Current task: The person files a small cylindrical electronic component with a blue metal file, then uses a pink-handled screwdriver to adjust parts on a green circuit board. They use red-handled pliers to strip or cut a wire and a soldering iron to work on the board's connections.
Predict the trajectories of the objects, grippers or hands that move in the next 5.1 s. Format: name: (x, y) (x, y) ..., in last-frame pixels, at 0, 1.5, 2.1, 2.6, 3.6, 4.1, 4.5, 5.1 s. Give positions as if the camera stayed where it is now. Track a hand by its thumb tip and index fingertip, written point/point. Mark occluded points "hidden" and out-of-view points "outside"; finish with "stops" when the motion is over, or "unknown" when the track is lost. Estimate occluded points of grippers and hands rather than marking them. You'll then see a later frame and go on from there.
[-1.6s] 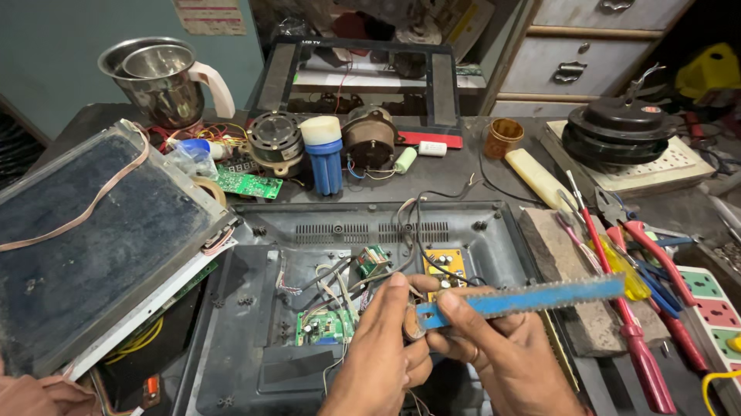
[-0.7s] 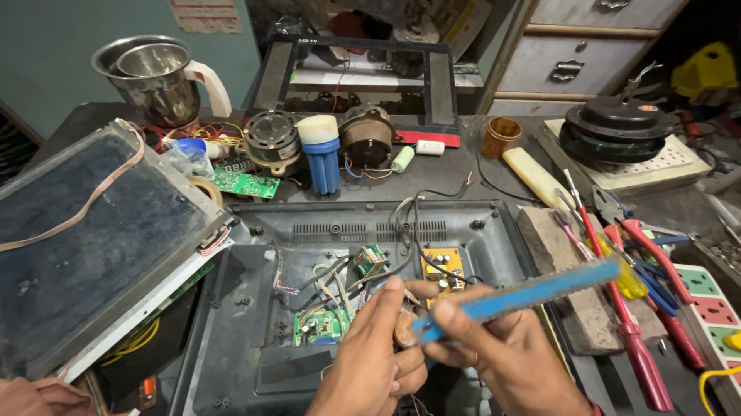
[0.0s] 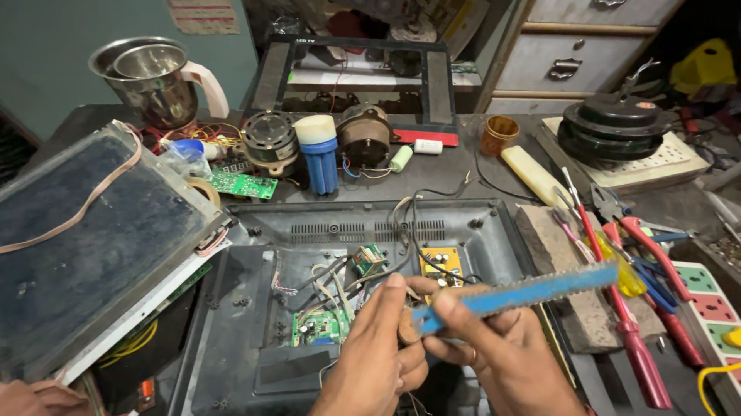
left hand: (387, 286)/(421, 292) (392, 285)/(430, 293) (388, 280)/(430, 282) (390, 284)/(436, 289) (397, 289)/(435, 292) (394, 283)/(435, 289) (392, 282)/(430, 285) (392, 286)/(430, 293)
right hand: (455, 307)/(439, 308) (453, 305)/(429, 297) (459, 298)/(430, 285) (459, 295)/(442, 296) (445, 305)/(433, 291) (452, 313)/(434, 310) (463, 301)/(441, 298) (453, 304)/(434, 305)

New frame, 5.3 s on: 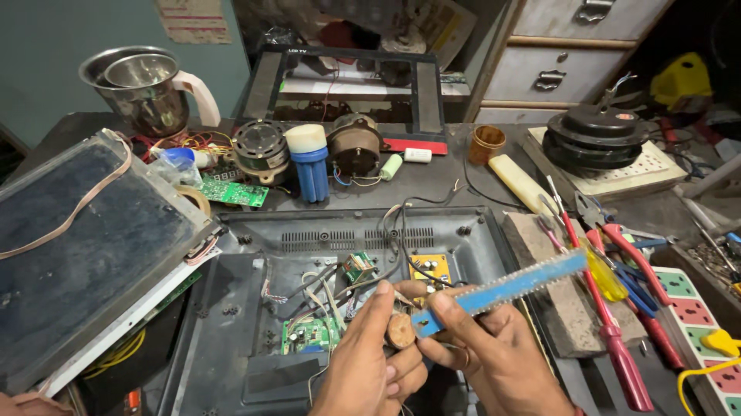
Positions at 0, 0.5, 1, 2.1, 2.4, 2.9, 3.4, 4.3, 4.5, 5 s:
blue hacksaw blade: (500, 292) (507, 288) (516, 288) (413, 344) (413, 335) (410, 342) (412, 336) (521, 305) stops
small speaker with round rusty magnet: (401, 330) (408, 330) (411, 328) (392, 318) (392, 319) (390, 323) (389, 324) (408, 328) (404, 330) (412, 331)
left hand: (382, 288)/(424, 293) (386, 288)/(426, 291) (388, 290)/(426, 290) (353, 280)/(392, 285) (356, 284)/(398, 284) (357, 284)/(395, 283) (355, 282)/(395, 286) (379, 280)/(422, 292) (376, 282)/(422, 293) (383, 282)/(423, 294)
right hand: (451, 304)/(430, 303) (452, 301)/(428, 296) (464, 298)/(446, 295) (422, 374)/(414, 347) (421, 379)/(412, 345) (422, 379)/(412, 352) (423, 376)/(410, 348) (458, 311)/(438, 314) (447, 324)/(432, 327) (444, 328)/(433, 327)

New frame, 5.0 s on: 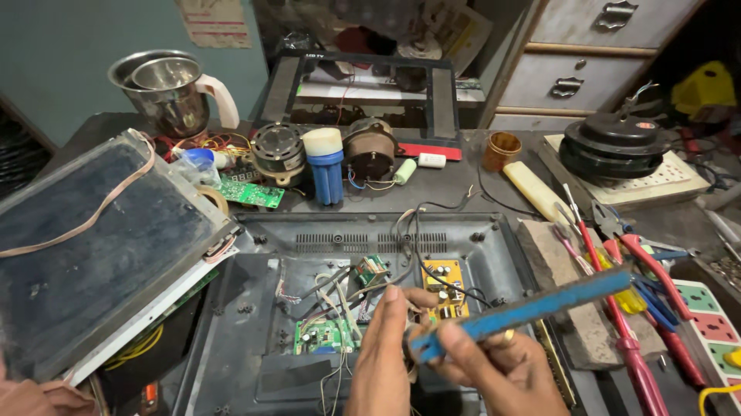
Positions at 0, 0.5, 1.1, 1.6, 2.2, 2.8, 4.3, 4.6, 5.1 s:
blue hacksaw blade: (522, 313) (515, 306) (530, 283) (533, 268) (576, 285) (567, 316) (534, 290) (530, 272) (423, 329)
small speaker with round rusty magnet: (415, 337) (412, 336) (415, 333) (396, 331) (409, 332) (416, 338) (413, 342) (418, 345) (396, 331)
left hand: (386, 288)/(427, 301) (384, 286)/(426, 304) (381, 279)/(430, 285) (380, 283)/(403, 275) (387, 292)/(406, 290) (398, 294)/(417, 298) (397, 298)/(419, 296) (400, 298)/(424, 301) (415, 294)/(425, 310)
right hand: (447, 335)/(435, 334) (447, 334)/(431, 334) (487, 297)/(470, 307) (531, 286)/(542, 319) (483, 310)/(478, 288) (438, 340)/(437, 321) (440, 344)/(440, 332) (464, 308)/(448, 298) (486, 392)/(463, 385)

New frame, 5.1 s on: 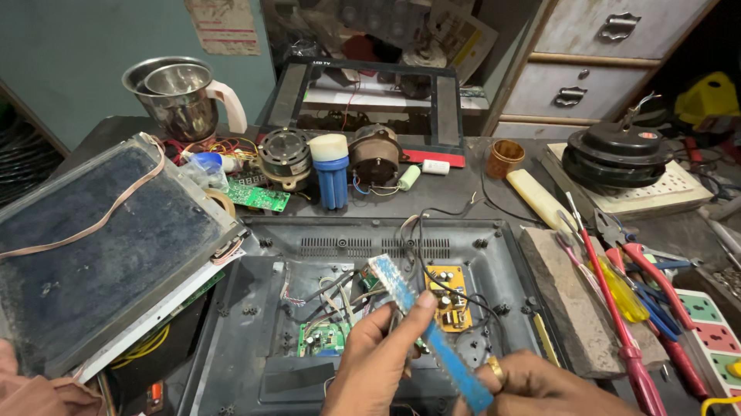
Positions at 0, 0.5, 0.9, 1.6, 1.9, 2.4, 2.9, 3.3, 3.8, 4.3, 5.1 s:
blue hacksaw blade: (431, 334) (451, 363) (537, 262) (531, 272) (560, 305) (566, 331) (577, 320) (570, 346) (570, 363) (573, 345) (573, 366)
small speaker with round rusty magnet: (405, 335) (425, 352) (417, 340) (420, 352) (420, 349) (416, 350) (424, 349) (417, 345) stops
left hand: (424, 299)/(434, 316) (459, 340)/(455, 362) (401, 301)/(434, 310) (415, 304)/(435, 325) (411, 308)/(430, 332) (407, 313)/(429, 330) (407, 307)/(431, 332) (402, 305)/(420, 327) (399, 308)/(415, 322) (402, 298)/(409, 304) (405, 307)/(424, 326)
right hand: (494, 398)/(470, 391) (470, 340)/(442, 315) (495, 305)/(497, 282) (462, 331)/(464, 313) (450, 342)/(457, 322) (447, 355)/(447, 339) (460, 347)/(457, 324) (444, 351)/(435, 336) (444, 353)/(447, 340) (443, 361)/(437, 344) (442, 370)/(434, 349)

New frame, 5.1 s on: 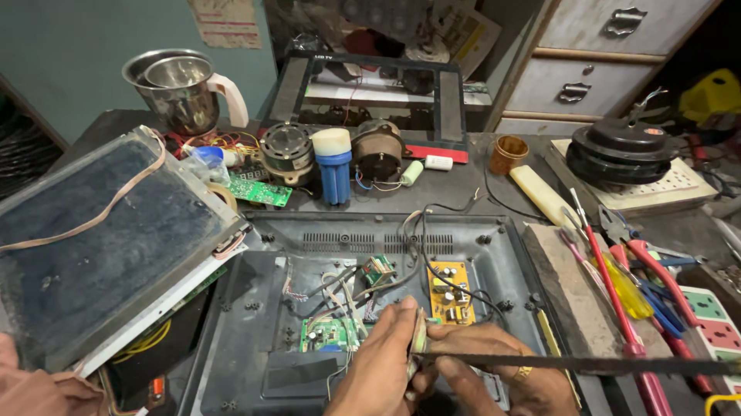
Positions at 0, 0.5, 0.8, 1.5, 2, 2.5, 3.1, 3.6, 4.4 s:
blue hacksaw blade: (579, 363) (580, 362) (568, 351) (528, 291) (515, 294) (500, 309) (526, 307) (522, 293) (546, 301)
right hand: (446, 366)/(438, 346) (446, 358)/(443, 342) (442, 362)/(440, 348) (453, 340)/(447, 332) (457, 335)/(448, 332) (438, 367)/(425, 341) (454, 355)/(448, 338) (451, 347)/(443, 339) (474, 330)/(463, 317)

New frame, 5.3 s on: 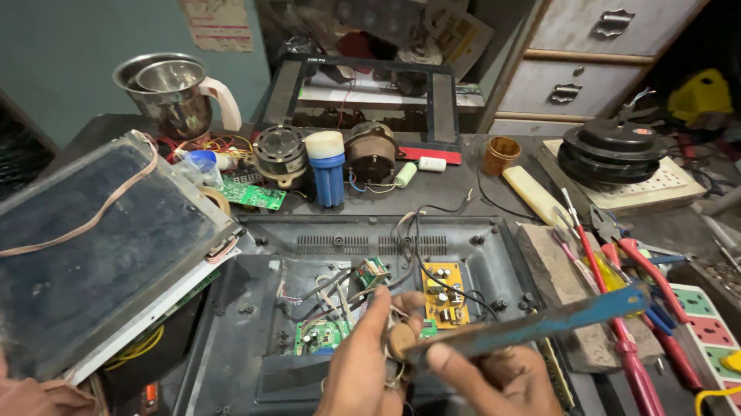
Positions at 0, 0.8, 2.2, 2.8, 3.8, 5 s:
blue hacksaw blade: (529, 327) (547, 329) (591, 374) (532, 392) (564, 389) (578, 342)
small speaker with round rusty magnet: (401, 343) (396, 348) (416, 349) (408, 358) stops
left hand: (375, 294)/(413, 307) (370, 287)/(419, 311) (396, 281)/(386, 279) (377, 281)/(380, 285) (378, 288)/(419, 324) (384, 275)/(422, 329)
right hand: (444, 361)/(443, 348) (456, 347)/(451, 336) (477, 346)/(480, 348) (455, 356)/(462, 361) (447, 365)/(451, 365) (463, 367)/(467, 361)

